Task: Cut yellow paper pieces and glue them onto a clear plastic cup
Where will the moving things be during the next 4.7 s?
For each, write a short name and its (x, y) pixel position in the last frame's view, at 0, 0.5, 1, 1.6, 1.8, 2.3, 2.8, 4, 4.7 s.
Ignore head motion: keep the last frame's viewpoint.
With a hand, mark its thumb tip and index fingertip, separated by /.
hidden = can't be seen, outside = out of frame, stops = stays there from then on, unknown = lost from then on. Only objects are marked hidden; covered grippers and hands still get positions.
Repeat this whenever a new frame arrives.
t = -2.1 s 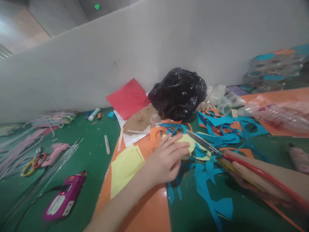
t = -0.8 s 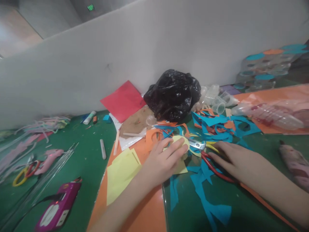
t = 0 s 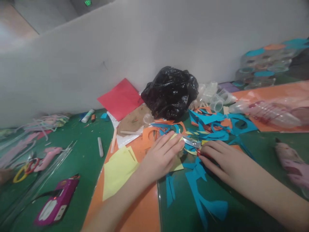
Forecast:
large scissors with red and yellow handles: (199, 148) (200, 149) (219, 156) stops
left hand: (172, 152)/(185, 143) (172, 151)/(180, 143) (171, 153)/(177, 148) (172, 153)/(177, 148) (171, 156)/(180, 151) (171, 159)/(180, 155) (172, 159)/(181, 157) (176, 159)/(170, 139) (179, 159)/(175, 142)
right hand: (201, 156)/(200, 156) (198, 155)/(199, 157) (194, 156)/(189, 149) (187, 159)/(181, 148) (185, 158)/(181, 153) (186, 157)/(182, 157) (186, 157)/(184, 158) (186, 157)/(181, 155) (200, 148)/(193, 142)

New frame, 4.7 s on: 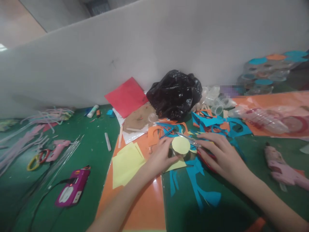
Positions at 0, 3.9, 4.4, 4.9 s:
clear plastic cup with yellow paper circle: (181, 148) hidden (292, 81) (292, 81)

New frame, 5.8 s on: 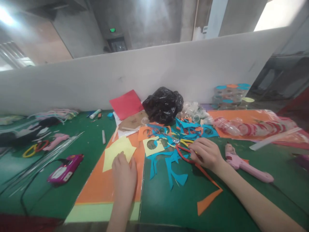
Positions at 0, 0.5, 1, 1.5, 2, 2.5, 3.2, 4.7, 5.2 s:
small yellow paper sheet: (122, 152) (122, 150) (132, 145) (171, 147) (173, 148) (175, 146) (178, 148) (175, 146) (174, 149)
left hand: (130, 157)/(125, 153) (126, 160)/(126, 152) (133, 162)/(133, 150) (170, 154)/(167, 142) (168, 146)/(164, 154) (167, 145)/(167, 150) (168, 146)/(173, 144) (175, 148)/(174, 150) (175, 149)/(176, 151)
right hand: (191, 147)/(189, 151) (187, 149)/(187, 152) (180, 156)/(176, 154) (176, 153)/(170, 151) (175, 150)/(172, 152) (176, 149)/(173, 147) (182, 146)/(177, 145) (177, 150)/(176, 150) (176, 155)/(176, 155)

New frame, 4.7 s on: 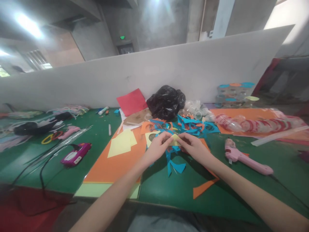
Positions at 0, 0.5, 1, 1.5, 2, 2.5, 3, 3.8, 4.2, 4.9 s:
small yellow paper sheet: (175, 140) (174, 143) (174, 143) (174, 140) (173, 139) (172, 140) (175, 144) (178, 146) stops
left hand: (174, 138)/(174, 140) (174, 138)/(175, 142) (173, 138)/(174, 141) (171, 135)/(172, 138) (170, 134)/(170, 136) (169, 134)/(170, 133) (172, 139)/(169, 139) (174, 144)/(172, 142) (174, 145)/(172, 143) (176, 146)/(174, 145)
right hand: (176, 139)/(175, 141) (174, 143)/(175, 145) (175, 142)/(175, 144) (178, 139)/(178, 141) (176, 142)/(180, 146) (176, 141)/(182, 147) (178, 140)/(183, 145) (180, 138)/(183, 143) (180, 138)/(183, 143) (180, 137)/(186, 143)

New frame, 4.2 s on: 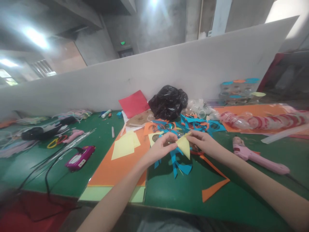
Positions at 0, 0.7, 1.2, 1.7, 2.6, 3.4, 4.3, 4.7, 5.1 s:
small yellow paper sheet: (184, 145) (185, 144) (185, 144) (183, 144) (182, 141) (176, 140) (174, 140) (174, 140) (180, 146)
left hand: (179, 145)/(177, 143) (180, 145)/(178, 144) (180, 145)/(176, 146) (180, 145)/(175, 142) (178, 139)/(176, 143) (173, 134)/(170, 137) (172, 133)/(171, 135) (171, 133)/(171, 134) (177, 138)/(176, 143)
right hand: (184, 137)/(188, 142) (185, 136)/(191, 142) (185, 137)/(190, 142) (185, 137)/(190, 143) (185, 136)/(190, 141) (182, 141)/(187, 145) (181, 140)/(186, 149) (181, 142)/(188, 151) (180, 140)/(180, 143)

